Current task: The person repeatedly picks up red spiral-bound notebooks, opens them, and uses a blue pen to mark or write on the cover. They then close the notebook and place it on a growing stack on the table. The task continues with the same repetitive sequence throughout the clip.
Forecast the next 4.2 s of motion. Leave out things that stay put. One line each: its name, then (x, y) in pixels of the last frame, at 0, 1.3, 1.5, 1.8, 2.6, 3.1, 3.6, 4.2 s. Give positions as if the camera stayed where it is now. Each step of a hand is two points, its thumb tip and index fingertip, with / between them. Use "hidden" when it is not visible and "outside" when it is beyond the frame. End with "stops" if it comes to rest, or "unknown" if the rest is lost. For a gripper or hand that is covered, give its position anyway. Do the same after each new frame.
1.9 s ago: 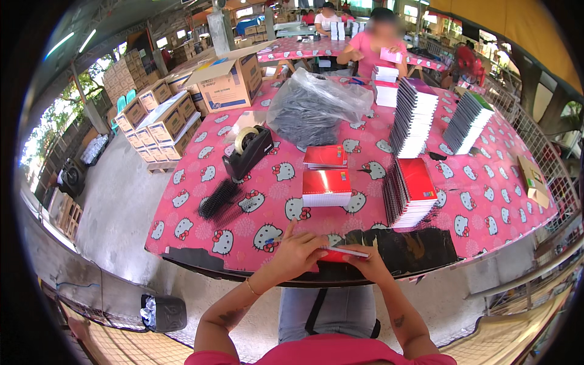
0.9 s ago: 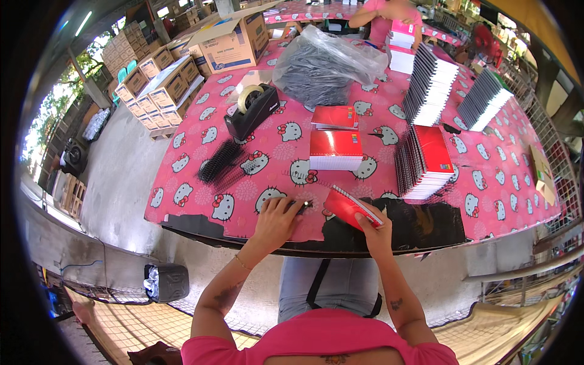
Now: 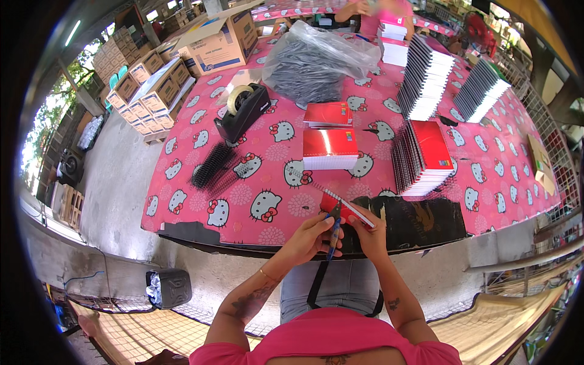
blue-handled pliers: (334, 230) (268, 215) stops
red notebook: (348, 211) (348, 229) (345, 227) (346, 227) (340, 227) (341, 226) (330, 221) (328, 221)
black spiral coil: (318, 187) (315, 206) (325, 207) (335, 217) (331, 219) (329, 217) (327, 215) (325, 214)
left hand: (329, 218)/(342, 221) (343, 250)/(332, 210) (344, 237)/(327, 195) (329, 226)/(329, 211) (345, 242)/(331, 205) (355, 239)/(342, 201) (357, 249)/(350, 212) (323, 221)/(327, 204)
right hand: (350, 218)/(350, 205) (343, 229)/(339, 217) (339, 231)/(335, 217) (341, 231)/(339, 218) (336, 233)/(333, 221) (338, 238)/(335, 227) (341, 230)/(337, 218) (334, 227)/(329, 211)

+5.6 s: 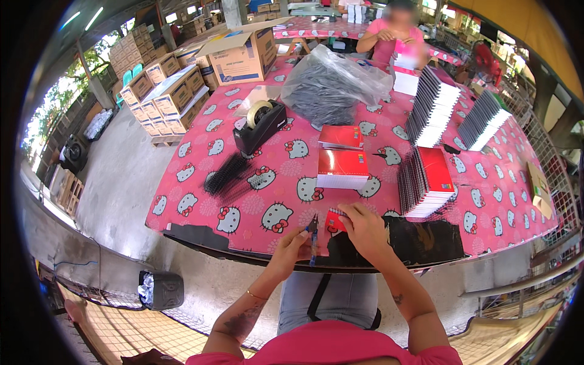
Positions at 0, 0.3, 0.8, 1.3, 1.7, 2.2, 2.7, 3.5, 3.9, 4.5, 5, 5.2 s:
blue-handled pliers: (313, 236) (321, 238) (323, 225) (293, 222) stops
red notebook: (347, 223) (347, 223) (347, 223) (369, 206) (452, 151) (435, 165) stops
red notebook: (343, 163) (343, 163) (343, 163) (343, 163) (343, 163) (347, 162) (370, 220) (348, 228) (348, 227) (347, 235) (344, 239) (348, 235)
black spiral coil: hidden hidden hidden hidden hidden hidden hidden (260, 179) (302, 217) (303, 222) (308, 220) (307, 209)
left hand: (303, 232)/(313, 231) (309, 227)/(326, 232) (319, 231)/(322, 229) (360, 208)/(368, 188) (443, 139)/(446, 121) (370, 158)/(372, 145) (360, 222)/(363, 207) (270, 188)/(270, 180) (313, 223)/(314, 214) (319, 230)/(323, 217) (323, 234)/(324, 217) (338, 250)/(329, 215)
right hand: (342, 219)/(343, 208) (341, 218)/(343, 210) (341, 218)/(342, 211) (374, 207)/(375, 195) (464, 163)/(466, 156) (423, 185)/(433, 167) (370, 224)/(377, 203) (353, 234)/(351, 223) (353, 234)/(352, 222) (354, 240)/(350, 232) (352, 242)/(348, 233) (354, 238)/(353, 227)

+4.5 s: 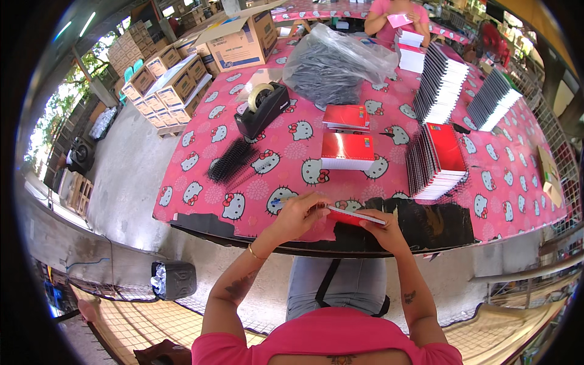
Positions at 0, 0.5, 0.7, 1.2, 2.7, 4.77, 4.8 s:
blue-handled pliers: (280, 202) (280, 202) (280, 202) (280, 202) (280, 202) (302, 208) (301, 208)
red notebook: (354, 218) (352, 223) (356, 218) (349, 224) (357, 232) (354, 216) (354, 217)
black spiral coil: (308, 206) (313, 204) (312, 192) (331, 202) (346, 224) (350, 207) (349, 207)
left hand: (325, 213)/(329, 201) (329, 218)/(330, 200) (345, 233)/(335, 198) (348, 223)/(334, 185) (349, 232)/(354, 221) (301, 213)/(300, 194) (301, 213)/(299, 195)
right hand: (361, 223)/(357, 215) (359, 225)/(355, 216) (361, 222)/(360, 210) (353, 224)/(352, 210) (354, 236)/(351, 224) (351, 214)/(352, 206) (351, 214)/(352, 207)

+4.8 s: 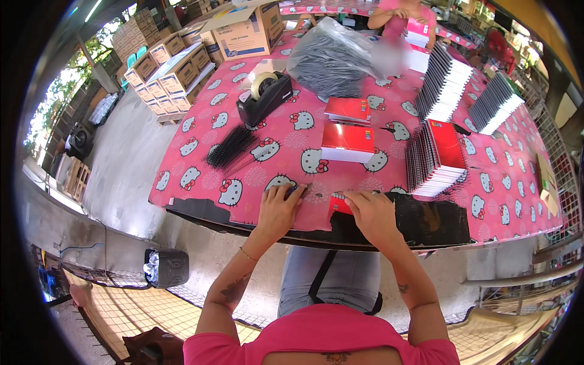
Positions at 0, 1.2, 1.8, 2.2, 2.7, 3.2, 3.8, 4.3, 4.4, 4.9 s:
blue-handled pliers: (299, 191) (280, 187) stops
red notebook: (351, 204) (367, 201) (443, 140) (447, 142) stops
red notebook: (348, 138) (348, 138) (348, 138) (346, 135) (362, 203) (354, 201) (357, 202) (358, 205) stops
black spiral coil: (347, 195) (370, 191) hidden hidden hidden hidden hidden hidden hidden hidden
black spiral coil: hidden hidden hidden hidden (250, 146) (310, 194) (313, 188) (315, 188) (322, 190) (333, 181)
left hand: (298, 199)/(297, 180) (353, 196)/(360, 184) (440, 144)/(434, 130) (335, 155)/(344, 141) (277, 154)/(272, 147) (320, 200)/(321, 191) (324, 189)/(322, 185) (331, 197)/(332, 183) (335, 199)/(338, 187) (337, 209)/(336, 181)
right hand: (348, 202)/(350, 195) (404, 176)/(409, 161) (461, 161)/(460, 156) (458, 206)/(461, 197) (373, 211)/(381, 197) (361, 206)/(362, 198) (365, 208)/(362, 197) (366, 211)/(363, 203) (367, 214)/(364, 204) (369, 209)/(367, 195)

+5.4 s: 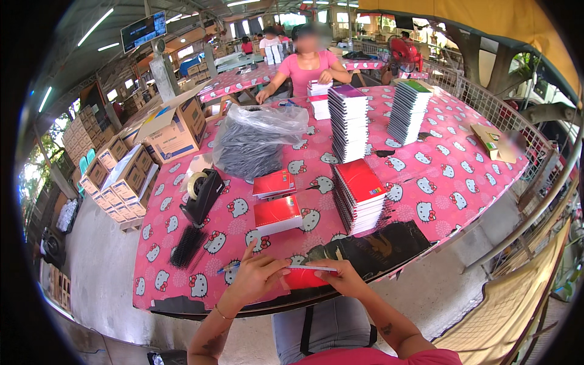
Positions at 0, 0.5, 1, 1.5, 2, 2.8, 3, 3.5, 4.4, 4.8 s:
blue-handled pliers: (229, 269) (229, 269) (229, 269) (229, 269) (229, 269) (229, 269) (229, 269) (229, 269) (282, 275) (242, 274)
red notebook: (307, 276) (302, 276) (313, 271) (310, 263) (308, 268) (314, 269) (320, 269) (313, 275) (314, 266) (349, 200)
black spiral coil: (285, 266) (283, 263) hidden hidden hidden (303, 264) hidden hidden (311, 259) (335, 180)
left hand: (285, 272)/(287, 264) (299, 279)/(276, 250) (318, 282)/(298, 249) (325, 286)/(320, 263) (336, 296)/(323, 269) (318, 270)/(317, 259) (317, 269)/(317, 260) (291, 265)/(282, 247) (298, 277)/(291, 266) (251, 277)/(246, 267)
right hand: (317, 274)/(308, 264) (308, 273)/(301, 263) (312, 265)/(308, 255) (324, 259)/(321, 246) (323, 264)/(319, 257) (313, 274)/(311, 266) (318, 272)/(315, 262) (327, 269)/(327, 261) (313, 262)/(312, 255) (367, 199)/(371, 186)

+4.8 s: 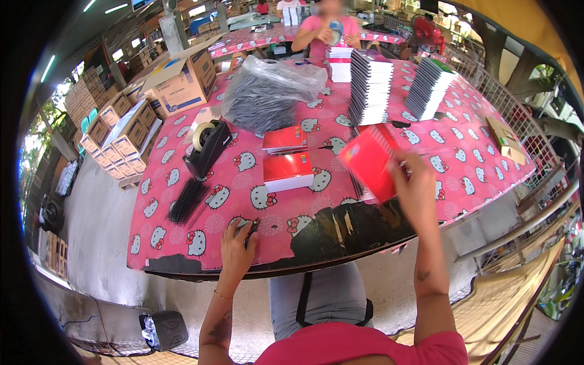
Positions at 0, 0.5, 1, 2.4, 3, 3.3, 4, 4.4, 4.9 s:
blue-handled pliers: (250, 230) (232, 240) stops
red notebook: (372, 162) (382, 143) stops
red notebook: (287, 167) (287, 167) (301, 179) (320, 234) (321, 237) (320, 237) (325, 235) (316, 241) (319, 237)
black spiral coil: hidden hidden hidden (276, 229) (280, 231) (282, 230) (294, 216) (298, 228) (304, 230)
left hand: (255, 235)/(250, 224) (273, 196)/(270, 181) (291, 193)/(295, 180) (284, 233)/(285, 226) (292, 236)/(291, 227) (295, 234)/(294, 222) (322, 254)/(303, 222) (312, 229)/(287, 199) (311, 239)/(302, 218)
right hand: (391, 165)/(396, 152) (384, 145)/(395, 126) (338, 199)/(348, 161) (327, 237)/(326, 229) (326, 239)/(325, 233) (326, 240)/(324, 234) (328, 232)/(327, 225) (317, 239)/(314, 230) (319, 242)/(314, 233)

